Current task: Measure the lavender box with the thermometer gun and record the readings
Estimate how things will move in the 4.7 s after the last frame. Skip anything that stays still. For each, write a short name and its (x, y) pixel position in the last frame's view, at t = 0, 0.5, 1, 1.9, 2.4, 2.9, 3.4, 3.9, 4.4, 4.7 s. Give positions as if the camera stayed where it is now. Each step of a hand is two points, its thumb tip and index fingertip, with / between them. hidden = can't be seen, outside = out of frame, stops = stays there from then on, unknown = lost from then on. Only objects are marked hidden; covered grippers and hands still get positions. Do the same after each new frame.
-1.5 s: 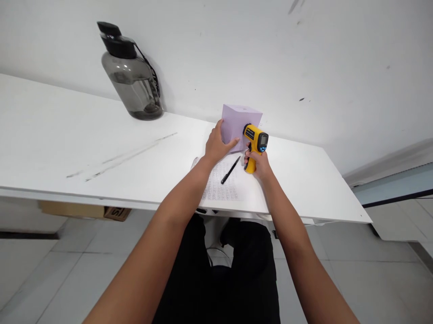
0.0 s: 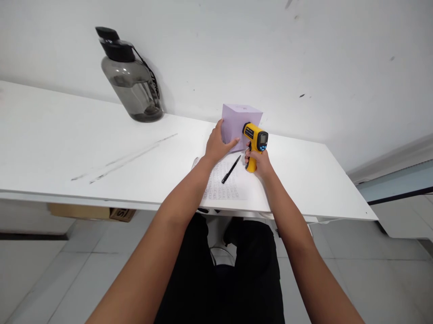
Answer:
yellow and black thermometer gun: (255, 142) (264, 142) (266, 140) (265, 145) (266, 146) (266, 150) stops
black pen: (231, 169) (231, 169) (231, 169) (231, 169) (231, 169) (225, 166) (259, 159) (259, 172) (260, 169) (260, 168)
left hand: (240, 140)/(223, 118) (236, 136)/(219, 119) stops
right hand: (245, 152)/(248, 145) (251, 143)/(257, 142) (256, 142)/(261, 140) (258, 150)/(265, 147) (262, 146)/(267, 139) (235, 169)/(235, 172) (252, 163)/(251, 161) (237, 167)/(246, 176) stops

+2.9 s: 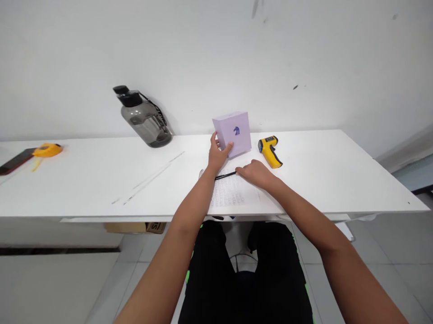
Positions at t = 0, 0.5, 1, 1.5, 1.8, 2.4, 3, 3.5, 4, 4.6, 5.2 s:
black pen: (228, 175) (254, 164) (260, 176) (260, 173) (261, 172) (261, 171) (262, 172) (263, 172) (268, 171) (264, 163) (240, 175)
left hand: (234, 143)/(217, 132) (233, 141)/(217, 131) (234, 141)/(219, 130) (234, 142)/(218, 130) (234, 141)/(218, 130) (234, 142)/(218, 130) (233, 141)/(218, 129) (233, 141)/(218, 130) (233, 142)/(218, 129) (240, 149)/(220, 130) (237, 148)/(219, 133)
right hand: (241, 175)/(241, 178) (249, 169)/(252, 165) (239, 173)/(251, 181) (239, 173)/(252, 180) (240, 173)/(251, 181) (240, 174)/(253, 180) (240, 173)/(254, 180) (242, 172)/(257, 179) (248, 159)/(254, 171) (250, 146)/(249, 160) (247, 169)/(237, 168)

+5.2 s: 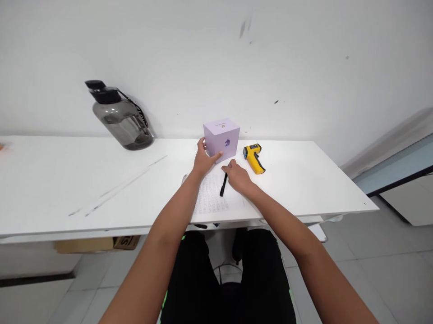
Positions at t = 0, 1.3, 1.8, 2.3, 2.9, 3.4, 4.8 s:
yellow and black thermometer gun: (253, 157) (252, 155) (260, 138) (265, 137) (258, 150) (234, 152) (238, 157)
right hand: (232, 175)/(222, 173) (247, 162)/(254, 157) (256, 147)/(257, 139) (256, 148)/(261, 136) (256, 145)/(251, 152) (226, 164)/(229, 159) (226, 163)/(233, 161)

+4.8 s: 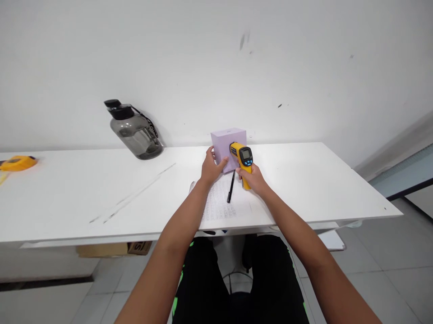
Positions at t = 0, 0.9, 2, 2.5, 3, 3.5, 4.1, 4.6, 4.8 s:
yellow and black thermometer gun: (244, 162) (245, 160) (254, 153) stops
left hand: (227, 157)/(214, 146) (226, 155)/(214, 146) (222, 152)/(207, 145) stops
right hand: (232, 168)/(239, 166) (234, 167)/(241, 165) (242, 162)/(249, 157) stops

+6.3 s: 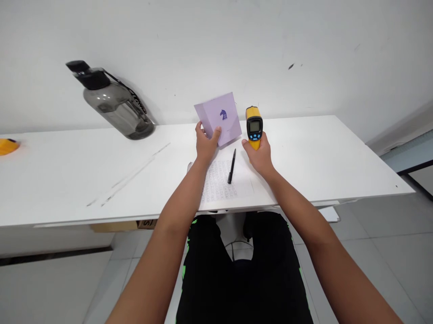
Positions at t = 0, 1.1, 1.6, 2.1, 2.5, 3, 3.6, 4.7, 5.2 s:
lavender box: (219, 119) (220, 119) (220, 119) (220, 119) (221, 120) (225, 119) (228, 119) stops
yellow and black thermometer gun: (254, 128) (252, 128) (261, 135) (256, 139) (258, 144) stops
black pen: (232, 167) (232, 167) (232, 167) (232, 167) (232, 167) (218, 161) (257, 165) (248, 165) (247, 165)
left hand: (219, 127)/(202, 120) (219, 126)/(202, 120) (220, 126)/(202, 120) (220, 127)/(203, 120) (222, 129)/(203, 119) (230, 138)/(208, 119) stops
right hand: (241, 140)/(248, 134) (240, 140)/(246, 133) (253, 142)/(264, 133) (248, 147)/(258, 135) (242, 156)/(228, 153) (233, 157)/(225, 159) (243, 152)/(240, 164) (230, 168)/(243, 176) (230, 169)/(242, 176)

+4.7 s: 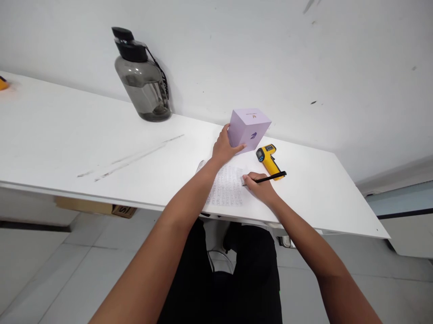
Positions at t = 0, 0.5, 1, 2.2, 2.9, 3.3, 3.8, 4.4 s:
yellow and black thermometer gun: (269, 160) (269, 160) (269, 160) (269, 160) (269, 160) (269, 160) (267, 156) (272, 148)
black pen: (265, 179) (264, 179) (265, 179) (273, 179) (273, 186) (254, 182) (239, 171) (239, 171)
right hand: (241, 177)/(250, 187) (241, 178)/(250, 187) (242, 176)/(253, 185) (249, 168)/(256, 181) (250, 166)/(253, 174) (252, 172)/(249, 172) (260, 163)/(269, 151) (265, 153)/(273, 151)

